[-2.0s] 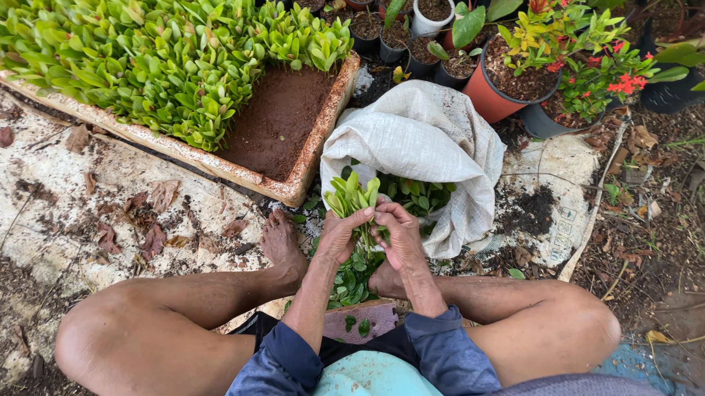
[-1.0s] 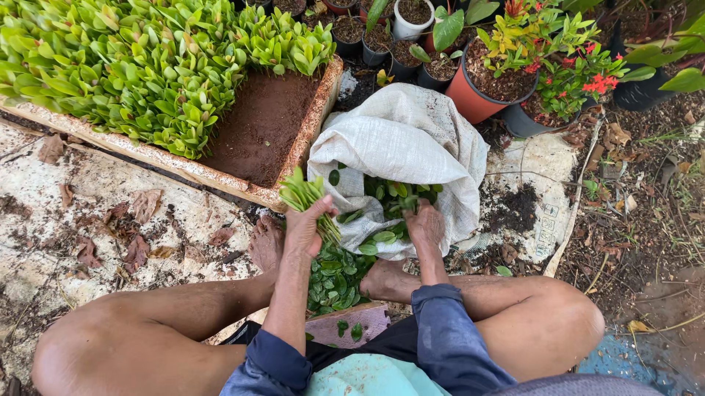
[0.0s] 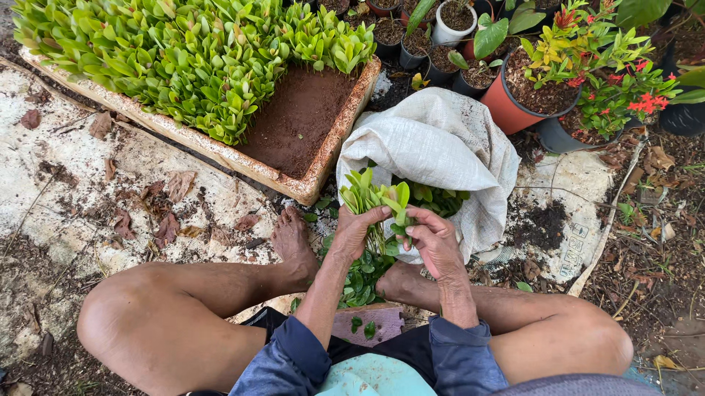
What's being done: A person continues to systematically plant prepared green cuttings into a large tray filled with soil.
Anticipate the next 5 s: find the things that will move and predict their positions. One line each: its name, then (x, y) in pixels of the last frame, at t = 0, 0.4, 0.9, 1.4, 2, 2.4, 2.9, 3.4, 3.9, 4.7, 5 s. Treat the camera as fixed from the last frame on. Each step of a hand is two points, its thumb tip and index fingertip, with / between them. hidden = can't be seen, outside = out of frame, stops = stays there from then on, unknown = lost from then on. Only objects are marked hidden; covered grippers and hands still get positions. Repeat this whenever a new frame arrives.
bunch of green cuttings: (365, 200) (364, 200) (359, 205) (305, 182) (358, 198) (364, 198) (371, 201) (358, 202) (336, 194) (341, 188) (347, 189)
green leafy cutting: hidden hidden hidden hidden hidden (417, 207) (396, 202) hidden hidden hidden hidden
left hand: (395, 208)/(383, 192) (394, 210)/(381, 191) (388, 211)/(377, 199) (329, 174)/(314, 168) (381, 207)/(369, 193) (391, 204)/(381, 194) (398, 207)/(384, 190) (383, 203)/(367, 190) (363, 190)/(344, 182) (367, 198)/(354, 179) (369, 197)/(365, 187)
right hand: (406, 230)/(405, 216) (396, 223)/(403, 220) (381, 217)/(386, 217) (408, 219)/(404, 217) (439, 219)/(437, 221) (416, 219)/(417, 214) (398, 213)/(404, 207) (383, 218)/(385, 214) (379, 228)/(381, 227) (419, 206)/(414, 195) (446, 207)/(446, 194)

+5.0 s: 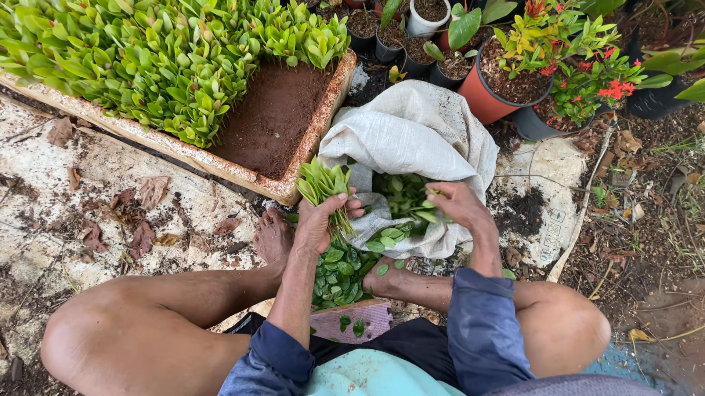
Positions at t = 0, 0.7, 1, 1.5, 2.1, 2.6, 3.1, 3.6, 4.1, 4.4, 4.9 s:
bunch of green cuttings: (326, 189) (371, 198) (355, 197) (361, 197) (345, 195) (313, 185) (336, 191) (361, 196) (313, 188) (315, 188) (340, 191)
green leafy cutting: (424, 206) (401, 206) hidden hidden hidden hidden hidden hidden hidden hidden hidden
green leafy cutting: hidden hidden hidden hidden hidden hidden (408, 194) (382, 196) hidden hidden hidden
left hand: (348, 196)/(344, 185) (399, 214)/(383, 193) (379, 205)/(361, 188) (387, 208)/(367, 188) (372, 203)/(355, 192) (338, 191)/(323, 175) (361, 195)/(348, 185) (387, 205)/(371, 188) (329, 187)/(316, 181) (331, 187)/(322, 177) (360, 198)/(350, 187)
right hand: (427, 201)/(426, 188) (397, 220)/(394, 173) (421, 211)/(412, 189) (389, 214)/(390, 204) (377, 226)/(383, 224) (411, 207)/(411, 195) (414, 202)/(413, 204) (385, 221)/(387, 212) (370, 236)/(372, 239) (420, 201)/(411, 185) (399, 205)/(400, 201)

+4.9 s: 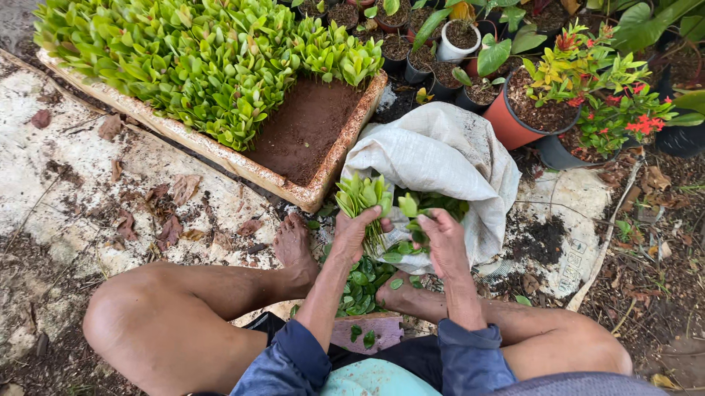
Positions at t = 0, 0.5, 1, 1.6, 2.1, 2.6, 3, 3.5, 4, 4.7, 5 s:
bunch of green cuttings: (363, 201) (377, 206) (361, 207) (339, 193) (364, 202) (369, 204) (376, 203) (373, 204) (377, 205) (333, 189) (354, 195)
green leafy cutting: hidden hidden hidden hidden hidden (413, 213) (398, 207) hidden hidden hidden hidden
left hand: (382, 209)/(373, 198) (401, 218)/(387, 197) (384, 212)/(365, 199) (353, 195)/(352, 188) (386, 215)/(373, 203) (385, 208)/(384, 206) (399, 214)/(387, 195) (393, 217)/(380, 198) (401, 221)/(390, 202) (353, 193)/(348, 190) (377, 208)/(368, 196)
right hand: (421, 218)/(421, 215) (399, 224)/(404, 218) (382, 233)/(387, 236) (421, 201)/(418, 198) (411, 203)/(406, 201) (414, 231)/(417, 218) (404, 223)/(404, 222) (392, 228)/(396, 224) (388, 224)/(392, 224) (439, 203)/(438, 205) (445, 210)/(446, 218)

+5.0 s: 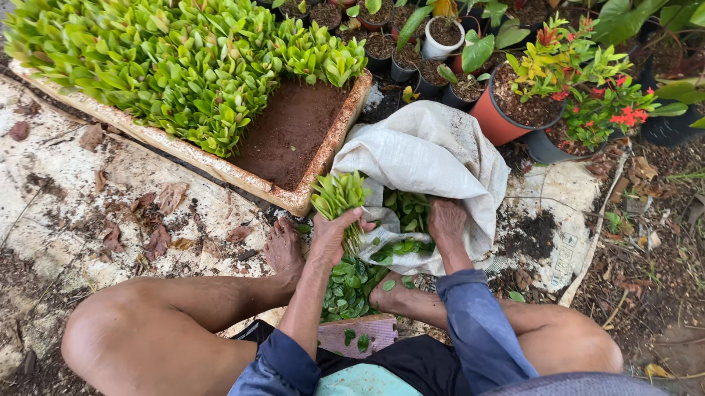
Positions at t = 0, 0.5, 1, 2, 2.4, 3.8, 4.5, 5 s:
bunch of green cuttings: (340, 200) (351, 206) (362, 206) (364, 207) (347, 206) (335, 201) (342, 203) (354, 208)
green leafy cutting: hidden hidden hidden hidden hidden hidden (410, 214) (391, 213)
left hand: (363, 212)/(355, 201) (374, 217)/(364, 202) (388, 221)/(372, 196) (387, 222)/(374, 203) (372, 215)/(353, 201) (356, 212)/(343, 198) (364, 211)/(356, 203) (374, 218)/(368, 211)
right hand: (435, 211)/(436, 219) (401, 243)/(399, 227) (381, 234)/(384, 228) (380, 228)/(384, 226) (373, 242)/(379, 242) (405, 222)/(404, 221) (423, 215)/(422, 205) (402, 228)/(403, 223)

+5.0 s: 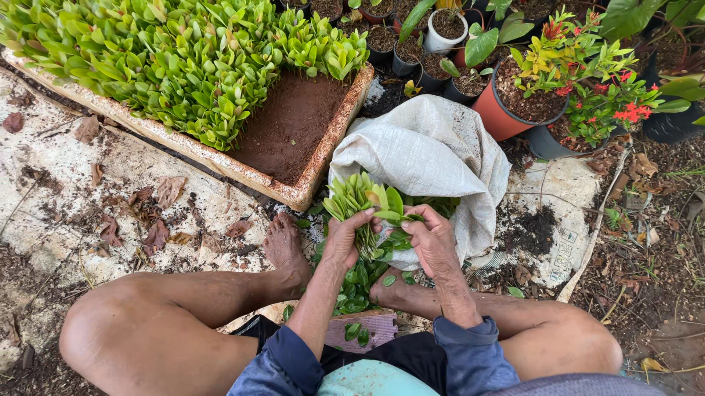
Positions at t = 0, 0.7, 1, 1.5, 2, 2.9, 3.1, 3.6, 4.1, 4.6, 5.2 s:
bunch of green cuttings: (354, 202) (360, 200) (359, 202) (357, 200) (333, 198) (335, 193) (318, 188) (307, 183) (245, 81) (262, 60) (260, 58)
green leafy cutting: hidden hidden hidden hidden hidden hidden hidden (386, 174) (389, 83) (345, 57) (323, 40)
left hand: (374, 213)/(368, 206) (387, 223)/(372, 197) (387, 219)/(372, 196) (383, 214)/(363, 194) (360, 205)/(332, 186) (358, 199)/(337, 187) (344, 194)/(326, 182) (342, 193)/(308, 187) (266, 120)/(255, 90) (263, 102)/(253, 49) (285, 63)/(271, 58)
right hand: (403, 222)/(404, 218) (398, 223)/(392, 218) (387, 225)/(389, 223) (379, 231)/(374, 232) (372, 245)/(371, 259) (366, 259)/(361, 251) (380, 245)/(377, 233) (388, 200)/(384, 195) (368, 98)/(371, 93) (340, 76)/(356, 83) (321, 57)/(326, 56)

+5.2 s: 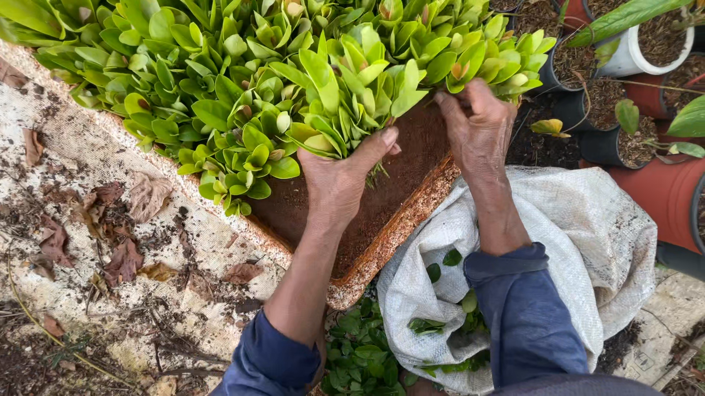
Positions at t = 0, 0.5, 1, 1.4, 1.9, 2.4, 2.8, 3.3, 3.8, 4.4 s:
bunch of green cuttings: (350, 105) (359, 102) (375, 117) (325, 110) (327, 111) (335, 110) (341, 109) (355, 108) (382, 113) (356, 107)
green leafy cutting: (459, 73) (447, 73) (429, 78) (429, 78) (429, 78) hidden hidden hidden hidden hidden
green leafy cutting: hidden hidden hidden (466, 101) (462, 90) (449, 89) (442, 90) hidden hidden hidden
green leafy cutting: hidden hidden hidden hidden hidden hidden hidden hidden (413, 126) (510, 119)
left hand: (395, 131)/(371, 110) (400, 133)/(377, 101) (400, 146)/(378, 112) (371, 130)/(343, 102) (368, 132)/(347, 107) (376, 136)/(361, 114) (376, 127)/(345, 87) (391, 134)/(376, 111) (408, 146)/(393, 116) (392, 143)/(370, 107)
right hand: (439, 93)/(449, 96) (434, 91)/(438, 79) (390, 156)/(394, 148) (447, 115)/(451, 111) (446, 105)/(451, 103) (431, 106)/(435, 106) (427, 108)/(431, 107) (389, 148)/(394, 132) (408, 147)/(415, 136) (465, 127)/(473, 115)

